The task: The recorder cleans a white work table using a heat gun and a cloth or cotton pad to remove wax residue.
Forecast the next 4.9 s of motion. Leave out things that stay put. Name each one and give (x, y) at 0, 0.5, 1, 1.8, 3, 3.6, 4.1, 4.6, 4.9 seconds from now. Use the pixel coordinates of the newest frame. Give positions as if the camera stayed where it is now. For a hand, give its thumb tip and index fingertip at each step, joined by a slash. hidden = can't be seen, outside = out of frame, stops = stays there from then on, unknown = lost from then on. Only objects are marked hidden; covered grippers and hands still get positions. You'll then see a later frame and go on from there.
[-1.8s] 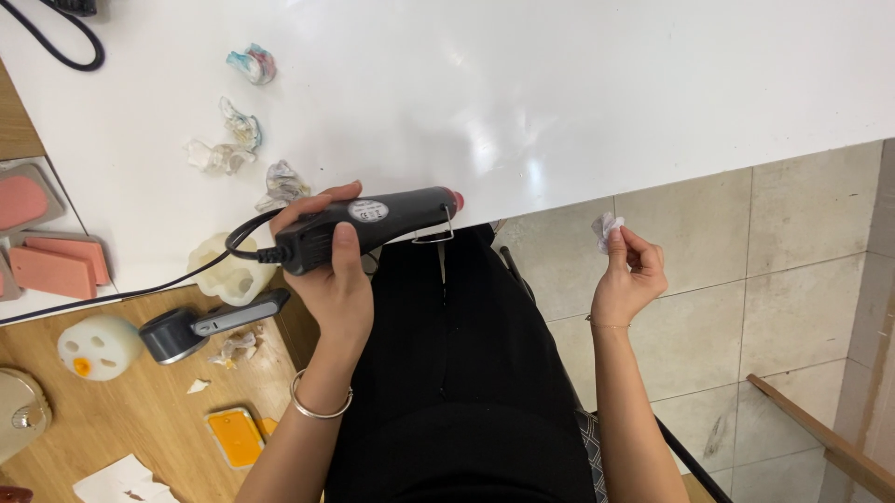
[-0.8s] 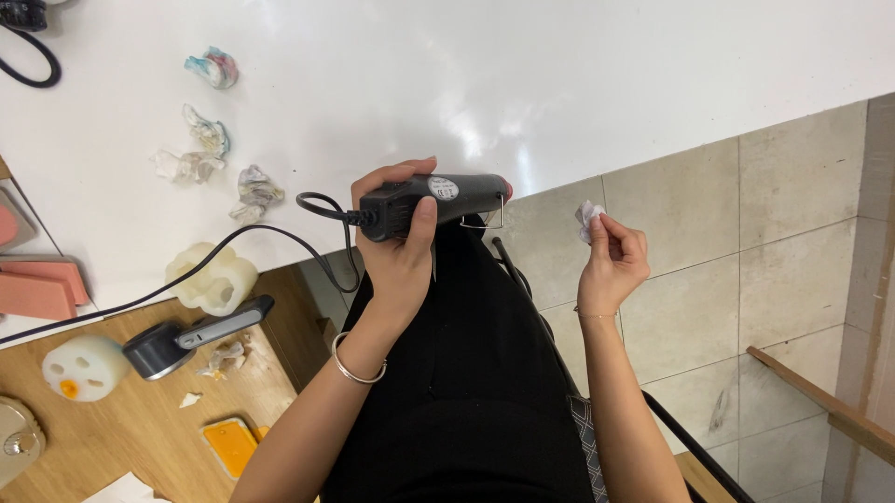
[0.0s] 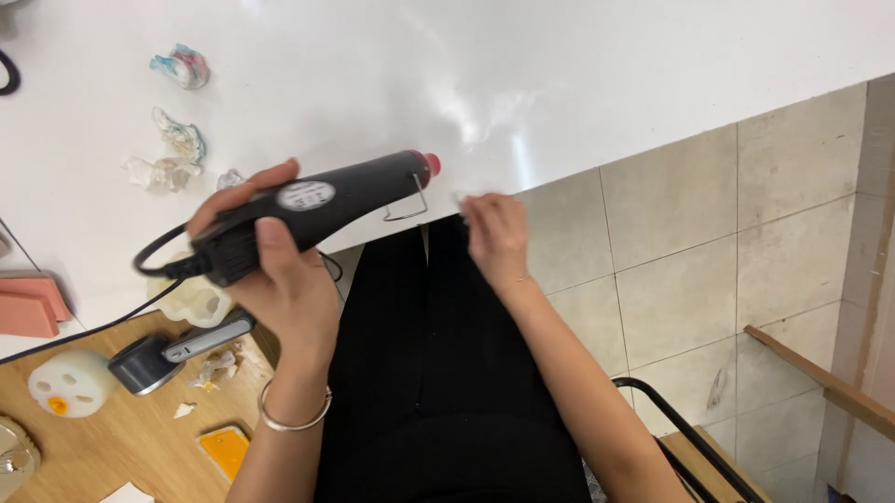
black heat gun with red nozzle: (316, 210) (289, 217) (331, 197) (598, 89) (605, 86) (607, 91) (608, 92) (608, 91) (584, 85)
crumpled white wiping tissue: (463, 204) (512, 149) (619, 92) (713, 171) (708, 151) (703, 150) (699, 150) (695, 149) (675, 83)
left hand: (279, 217)/(259, 202) (218, 223)/(200, 203) (262, 203)/(237, 190) (590, 79)/(558, 57) (594, 73)/(563, 53) (594, 82)/(565, 61) (596, 83)/(565, 60) (597, 81)/(565, 62) (560, 73)/(528, 53)
right hand: (465, 208)/(470, 204) (519, 155)/(519, 154) (620, 91)/(624, 101) (726, 171)/(722, 173) (725, 151)/(723, 151) (718, 147)/(713, 149) (714, 148)/(709, 149) (709, 148)/(706, 149) (681, 89)/(684, 87)

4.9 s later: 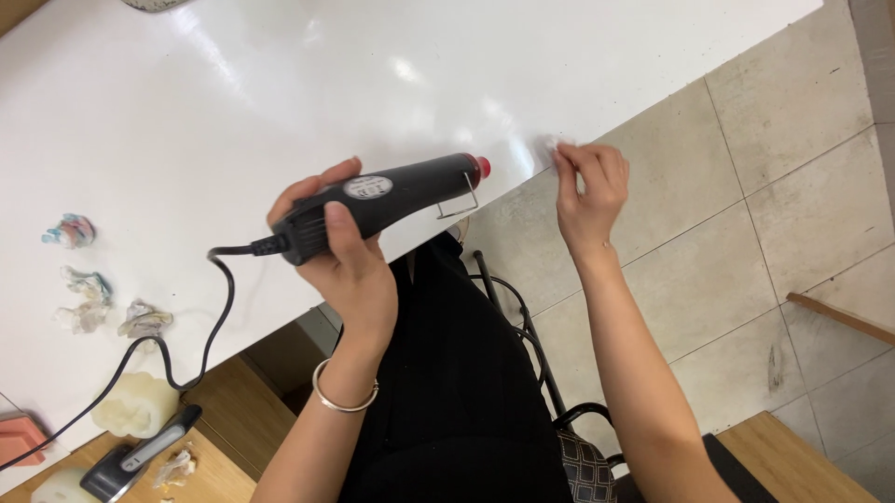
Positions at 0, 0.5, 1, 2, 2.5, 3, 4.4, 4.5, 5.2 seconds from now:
black heat gun with red nozzle: (380, 204) (304, 203) (270, 212) (8, 282) outside outside outside outside outside
crumpled white wiping tissue: (551, 147) (592, 85) (595, 65) (416, 80) (203, 57) (341, 238) (395, 260) (374, 272) (374, 315)
left hand: (340, 204)/(320, 182) (232, 214)/(223, 197) (185, 220)/(174, 202) outside outside outside outside outside outside
right hand: (558, 152)/(560, 150) (581, 97)/(585, 106) (596, 68)/(597, 73) (392, 89)/(400, 96) (145, 81)/(149, 81) (314, 252)/(308, 251) (374, 278)/(373, 276) (348, 296)/(347, 295) (340, 349)/(351, 341)

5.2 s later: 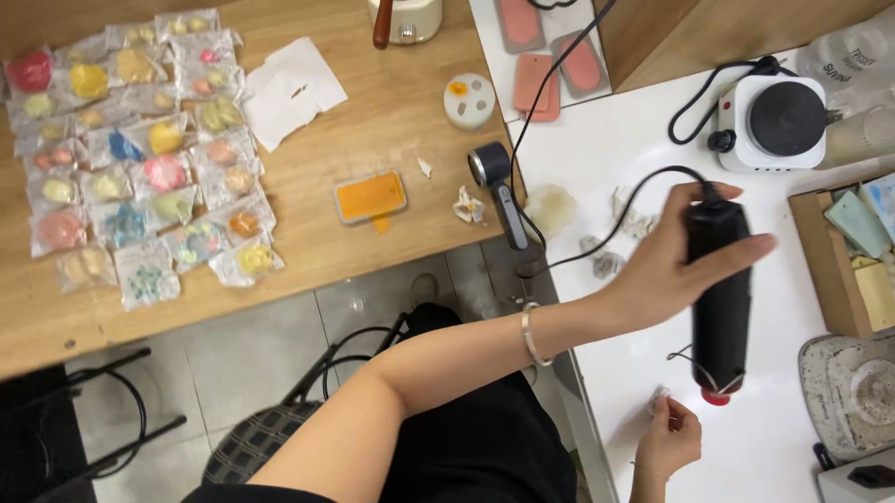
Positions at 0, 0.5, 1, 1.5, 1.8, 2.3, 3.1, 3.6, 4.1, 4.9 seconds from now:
black heat gun with red nozzle: (719, 296) (714, 291) (659, 312) (690, 307) (713, 300) stops
crumpled white wiping tissue: (657, 402) (632, 385) (668, 225) (673, 139) stops
rectangular mold filled with orange wax: (371, 197) (371, 197) (371, 197) (371, 197) (371, 197) (294, 243) (325, 228) (337, 220) stops
small orange wax piece: (380, 224) (380, 224) (380, 224) (380, 224) (380, 224) (380, 224) (380, 224) (380, 224) (288, 263) (284, 277)
small white scraper shard: (424, 168) (424, 168) (424, 168) (424, 168) (424, 168) (351, 199) (340, 260) (331, 252) (331, 258) (331, 276)
left hand: (761, 248)/(732, 210) (727, 203)/(675, 207) (671, 249)/(639, 244) (646, 350)/(636, 348) (384, 321)/(382, 313) (285, 283)/(263, 230) (277, 257)/(249, 217) (281, 281)/(253, 249) (282, 295)/(269, 276) (310, 288)/(296, 268)
right hand: (665, 399)/(666, 405) (633, 391)/(634, 383) (674, 224)/(677, 216) (491, 212)/(493, 201) (350, 224)/(359, 208) (348, 205)/(354, 202) (338, 265)/(339, 257) (332, 258)/(332, 252) (329, 259)/(328, 256) (328, 280)/(334, 277)

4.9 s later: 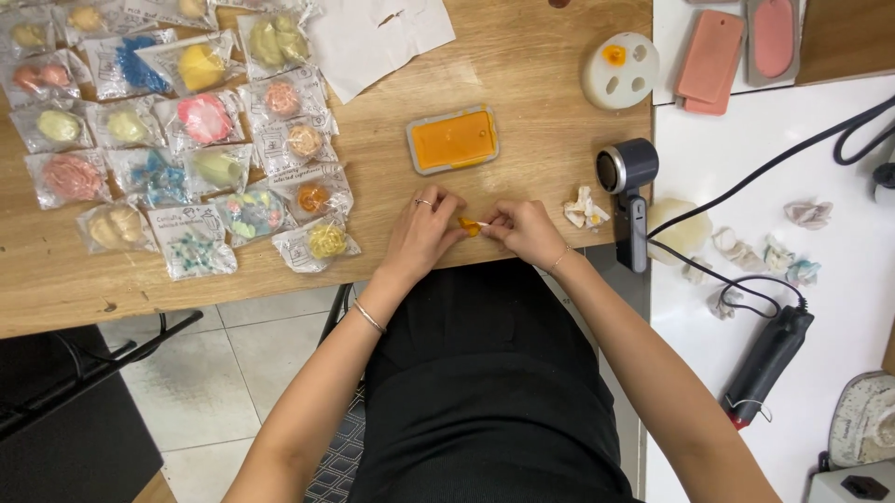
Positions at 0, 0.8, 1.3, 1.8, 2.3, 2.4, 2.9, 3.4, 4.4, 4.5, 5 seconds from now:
rectangular mold filled with orange wax: (453, 140) (453, 140) (453, 140) (453, 140) (453, 140) (453, 140) (453, 140) (489, 132) (635, 93) (706, 78) (807, 160)
small orange wax piece: (470, 226) (570, 235) (763, 285) outside outside outside hidden hidden hidden hidden hidden
small white scraper shard: (482, 225) (570, 292) (763, 337) outside outside outside outside (671, 247) (645, 293) (658, 300) (716, 375)
left hand: (465, 234)/(460, 206) (569, 245)/(577, 226) (759, 306)/(799, 286) outside outside outside outside (547, 204)/(545, 133) (700, 167)/(707, 73) (783, 150)/(810, 43) (851, 195)/outside
right hand: (482, 230)/(485, 227) (573, 252)/(568, 247) (754, 299)/(739, 291) outside outside outside outside (690, 257)/(683, 239) (663, 298)/(653, 291) (676, 308)/(666, 300) (727, 384)/(716, 375)

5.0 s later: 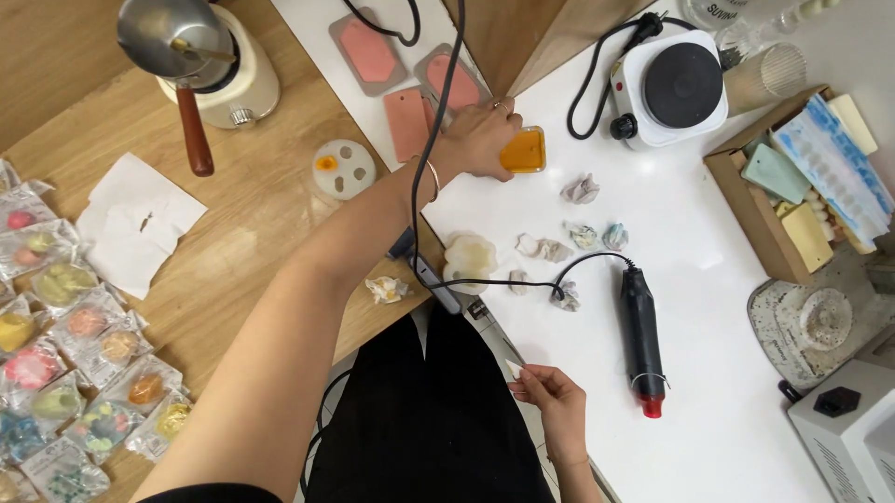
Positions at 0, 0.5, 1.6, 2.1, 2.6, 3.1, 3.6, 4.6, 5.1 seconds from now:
crumpled white wiping tissue: (580, 189) (580, 189) (580, 189) (580, 189) (580, 189) (580, 189) (580, 189) (580, 209) (653, 340)
small white scraper shard: (515, 370) (561, 340) hidden hidden hidden hidden hidden hidden hidden
round white mold with orange spot: (343, 169) (343, 169) (343, 178) (362, 221) (508, 350) (700, 213) stops
dark handheld fan: (427, 272) (427, 272) (398, 255) (448, 320) (617, 387) (690, 394) (724, 384) (719, 378) (719, 378)
bunch of stained crumpled tissues: (579, 236) (579, 236) (579, 236) (579, 236) (579, 236) (579, 236) (579, 236) (618, 315) (634, 348)
left hand: (503, 176)/(504, 129) (370, 251)/(367, 244) (351, 216)/(333, 146) (364, 259)/(365, 187) (491, 387)/(534, 313) (675, 245)/(718, 189) (646, 244)/(643, 199) (554, 310)/(566, 282) (590, 313)/(586, 258)
right hand: (528, 373)/(522, 369) (573, 340)/(571, 338) (409, 295)/(408, 254) (461, 350)/(472, 319) (633, 416)/(649, 408) (718, 419)/(733, 417) (748, 400)/(764, 404) (570, 260)/(593, 207) (685, 342)/(690, 339)

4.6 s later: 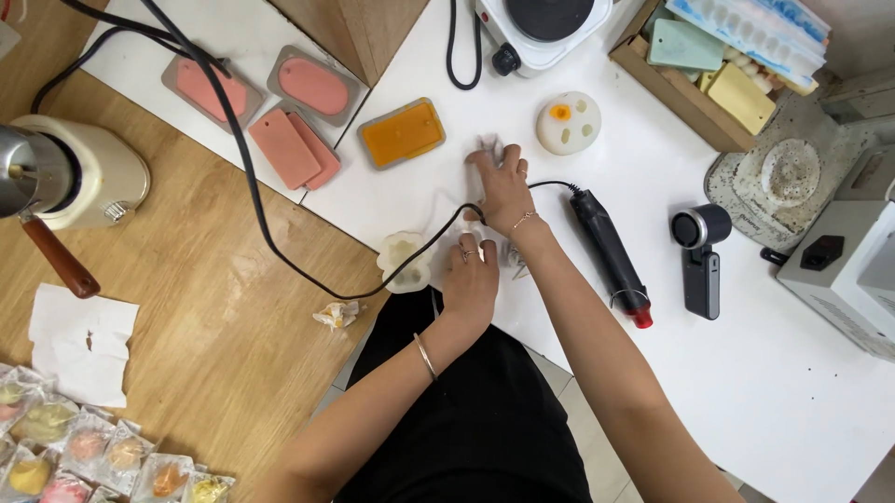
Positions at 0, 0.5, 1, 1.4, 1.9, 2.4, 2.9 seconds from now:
crumpled white wiping tissue: (488, 148) (611, 251) (574, 279) stops
rectangular mold filled with orange wax: (403, 133) (403, 133) (403, 133) (409, 136) (404, 142) (393, 143) (371, 149)
round white mold with orange spot: (568, 123) (568, 123) (568, 123) (579, 120) (593, 148) stops
bunch of stained crumpled tissues: (562, 242) (595, 267) (563, 311) stops
left hand: (477, 277)/(477, 245) (503, 271)/(480, 216) (480, 216)/(459, 211) (419, 170)/(403, 97) (404, 181)/(374, 118) (383, 191)/(351, 134) (361, 205)/(316, 153)
right hand: (472, 221)/(470, 157) (603, 267)/(608, 263) (565, 172)/(621, 113) (555, 152)/(592, 93) (591, 192)/(641, 165) (560, 243)/(598, 215) (566, 279)/(597, 253)

